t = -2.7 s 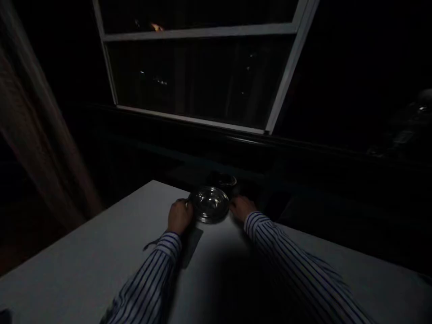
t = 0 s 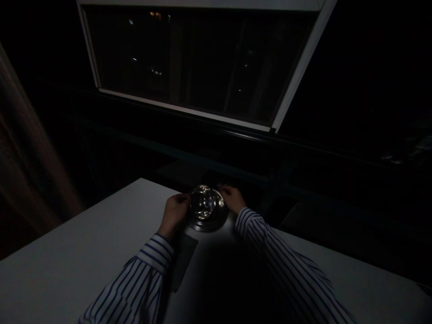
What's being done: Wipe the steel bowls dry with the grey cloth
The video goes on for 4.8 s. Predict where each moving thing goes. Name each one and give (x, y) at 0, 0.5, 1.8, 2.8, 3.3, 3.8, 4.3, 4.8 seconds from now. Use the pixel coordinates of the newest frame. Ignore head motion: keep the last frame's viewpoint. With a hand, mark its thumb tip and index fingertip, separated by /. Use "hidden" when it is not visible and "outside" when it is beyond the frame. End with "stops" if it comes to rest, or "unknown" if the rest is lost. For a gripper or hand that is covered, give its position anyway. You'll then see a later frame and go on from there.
small steel bowl: (205, 202) (207, 194) (264, 252) (289, 311) (290, 311) (291, 305) (292, 306) (298, 310)
left hand: (193, 199)/(194, 197) (192, 195)/(193, 192) (241, 245)/(240, 239) (258, 289)/(252, 279) (261, 297)/(254, 283) (263, 298)/(256, 281) (259, 294)/(252, 284) (259, 319)/(256, 310)
right hand: (221, 191)/(216, 190) (224, 189)/(220, 187) (286, 237)/(280, 237) (314, 315)/(298, 294) (309, 313)/(294, 293) (310, 309)/(296, 286) (322, 307)/(306, 287) (325, 307)/(312, 304)

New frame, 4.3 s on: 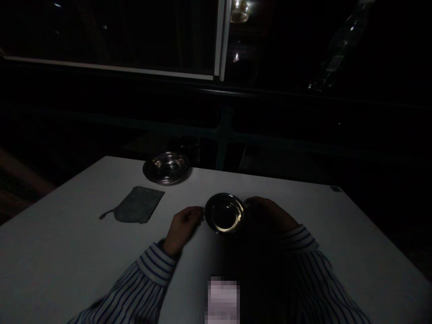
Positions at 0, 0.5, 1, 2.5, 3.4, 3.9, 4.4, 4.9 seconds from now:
grey cloth: (138, 205) (138, 205) (138, 205) (140, 205) (143, 218) (148, 219) (166, 219) (197, 213)
left hand: (203, 213)/(204, 210) (198, 223)/(201, 221) (185, 235)/(190, 232) (130, 209)/(127, 210) (131, 214)/(132, 202) (132, 209)/(137, 201) (147, 201)/(154, 199) (180, 201)/(185, 196)
right hand: (250, 211)/(245, 204) (250, 210)/(245, 212) (245, 217)/(240, 217) (161, 203)/(164, 200) (161, 204)/(161, 206) (157, 206)/(156, 205) (181, 204)/(182, 198) (208, 201)/(207, 199)

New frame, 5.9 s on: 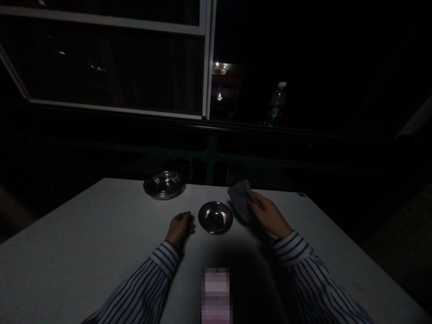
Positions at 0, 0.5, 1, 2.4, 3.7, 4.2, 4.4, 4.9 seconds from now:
grey cloth: (243, 201) (228, 222) (225, 224) (226, 221) (222, 219) (220, 221) (219, 221) (228, 220)
left hand: (192, 213)/(193, 214) (204, 216)/(205, 213) (206, 216)/(203, 207) (209, 214)/(209, 207) (207, 214)/(205, 206) (206, 215)/(209, 209) stops
right hand: (248, 202)/(241, 194) (228, 233)/(224, 226) (224, 239)/(219, 231) (219, 233)/(213, 229) (212, 239)/(209, 229) (213, 242)/(209, 231) (209, 242)/(205, 231) (217, 239)/(214, 229)

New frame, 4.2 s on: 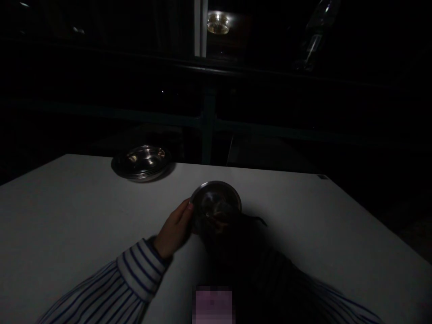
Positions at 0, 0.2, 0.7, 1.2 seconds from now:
grey cloth: (217, 212) (216, 212) (228, 210) (229, 212)
left hand: (196, 204)/(201, 196) (194, 203)/(199, 195) (194, 207)/(200, 199) (197, 203)/(202, 206)

